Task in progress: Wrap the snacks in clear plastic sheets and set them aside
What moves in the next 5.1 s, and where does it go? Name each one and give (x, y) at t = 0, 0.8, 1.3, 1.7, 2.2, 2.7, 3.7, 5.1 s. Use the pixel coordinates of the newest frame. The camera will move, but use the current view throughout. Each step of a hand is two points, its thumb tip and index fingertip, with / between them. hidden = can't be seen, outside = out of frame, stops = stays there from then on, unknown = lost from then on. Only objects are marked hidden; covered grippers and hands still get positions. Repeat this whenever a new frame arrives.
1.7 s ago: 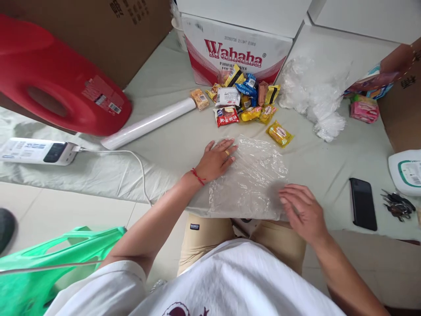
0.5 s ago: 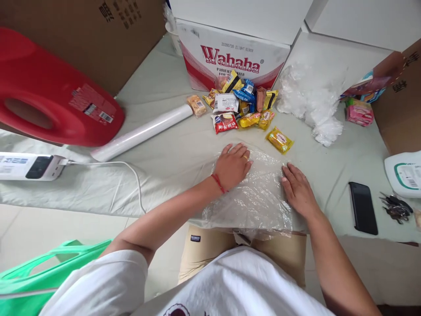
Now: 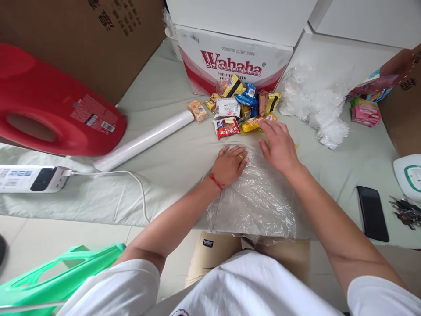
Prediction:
light blue snack packet: hidden hidden (257, 121) (265, 131) (245, 193) (243, 202) (243, 202) hidden
yellow snack packet: (293, 145) (293, 145) (293, 145) (293, 145) (293, 145) (293, 145) (251, 191) (249, 188)
right hand: (261, 139)/(256, 121) (259, 124)/(261, 123) (260, 124)/(259, 124) (286, 126)/(283, 132) (264, 187)/(267, 191) (267, 188)/(268, 192) (260, 181)/(261, 183) (255, 198)/(244, 188)

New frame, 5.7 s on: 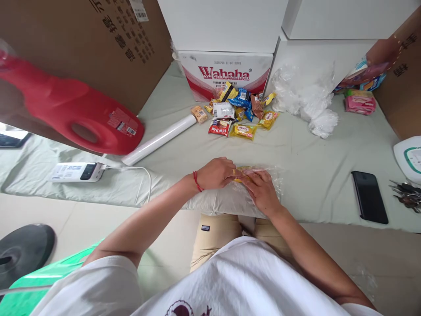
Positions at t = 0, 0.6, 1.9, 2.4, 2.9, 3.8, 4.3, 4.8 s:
clear plastic sheet: (249, 183) (245, 181) (241, 178) (238, 178) stops
left hand: (237, 177)/(241, 179) (238, 185)/(239, 184) (226, 188)/(238, 187) (222, 198)/(227, 184) (206, 175)/(208, 180) (208, 170)/(207, 174) (224, 171)/(221, 170) (216, 174)/(216, 167)
right hand: (248, 185)/(236, 176) (255, 190)/(247, 179) (246, 168)/(240, 167) (241, 169)/(239, 168) stops

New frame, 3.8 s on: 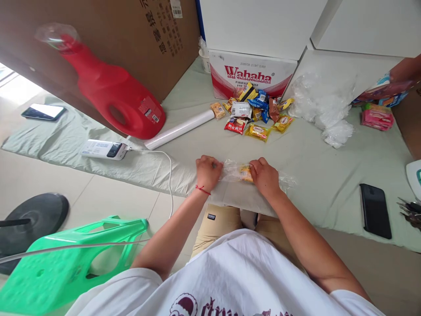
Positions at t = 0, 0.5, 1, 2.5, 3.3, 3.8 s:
clear plastic sheet: (249, 173) (249, 173) (249, 173) (261, 177) (264, 177) (260, 174)
yellow snack packet: (247, 173) (247, 173) (246, 172) (257, 177) (258, 176) (260, 174)
left hand: (221, 163)/(219, 167) (236, 166)/(232, 165) (229, 168)/(230, 161) (251, 180)/(261, 179) (257, 174)/(248, 169) (260, 173)/(261, 172)
right hand: (253, 166)/(250, 166) (252, 165)/(250, 165) (252, 165)/(250, 165) (266, 161)/(263, 158) (279, 172)/(280, 177) (265, 175)/(263, 178)

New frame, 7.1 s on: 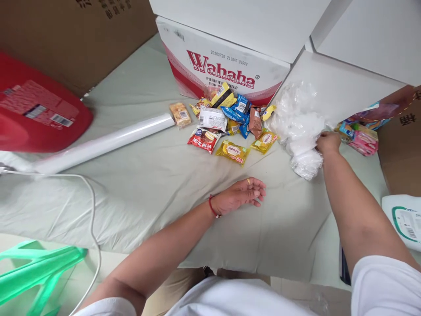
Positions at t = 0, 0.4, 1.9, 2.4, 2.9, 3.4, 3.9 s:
clear plastic sheet: (317, 136) (362, 148) (257, 185) (248, 207) (259, 198) (257, 206) (254, 188)
left hand: (262, 194)/(265, 189) (261, 196)/(263, 190) (253, 189)/(250, 180) (241, 187)/(241, 168) (245, 188)/(241, 188) (254, 205)/(261, 187) (247, 185)/(244, 179)
right hand: (325, 137)/(320, 138) (359, 162)/(364, 162) (273, 187)/(278, 184) (296, 192)/(276, 198) (279, 183)/(276, 188) (270, 184)/(268, 189) (279, 182)/(278, 188)

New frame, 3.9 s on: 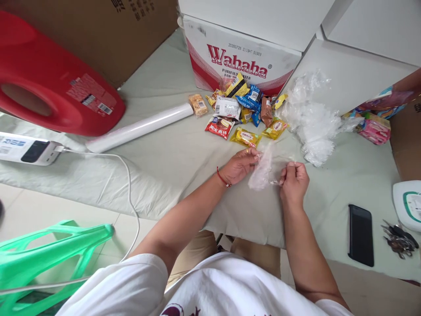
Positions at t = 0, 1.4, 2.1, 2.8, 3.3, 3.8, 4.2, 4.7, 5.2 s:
clear plastic sheet: (266, 167) (256, 171) (255, 172) (264, 168) (268, 171) (257, 186) (262, 199) (260, 202) (260, 198)
roll of plastic wrap: (141, 128) (145, 127) (101, 144) (110, 154) stops
left hand: (261, 160)/(257, 158) (151, 134)/(137, 120) (126, 140)/(107, 130) (230, 156)/(230, 160) (238, 170)/(235, 171) (213, 160)/(214, 164) (220, 159)/(221, 162) (226, 165)/(225, 162) (216, 197)/(218, 183)
right hand: (289, 161)/(288, 168) (305, 161)/(303, 169) (305, 161)/(302, 168) (308, 162)/(306, 167) (318, 161)/(306, 156) (295, 207)/(295, 206) (304, 263)/(301, 259) (263, 185)/(258, 170) (239, 172)/(240, 150)

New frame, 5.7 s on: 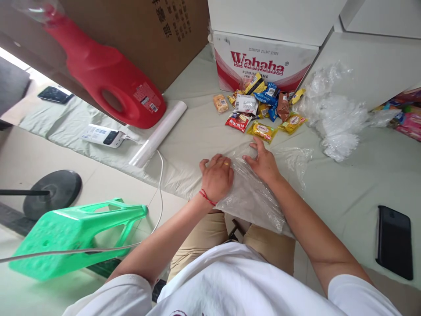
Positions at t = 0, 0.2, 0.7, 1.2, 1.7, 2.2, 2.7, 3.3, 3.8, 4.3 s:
clear plastic sheet: (264, 184) (263, 184) (259, 187) (262, 187) (260, 189) (264, 188) (265, 185) (261, 185) (258, 188) (256, 182)
left hand: (230, 168)/(234, 164) (226, 164)/(225, 163) (241, 146)/(242, 148) (238, 156)/(245, 157) (243, 165)/(250, 161) (239, 162)/(249, 161) (239, 160)/(250, 161) (243, 159)/(248, 162) (248, 166)/(252, 157) (246, 165)/(246, 151)
right hand: (245, 156)/(252, 138) (239, 160)/(247, 139) (237, 162)/(243, 141) (231, 218)/(226, 200) (229, 232)/(219, 219) (238, 204)/(235, 193) (266, 200)/(271, 191) (228, 200)/(226, 202) (211, 216)/(208, 216) (293, 154)/(289, 153)

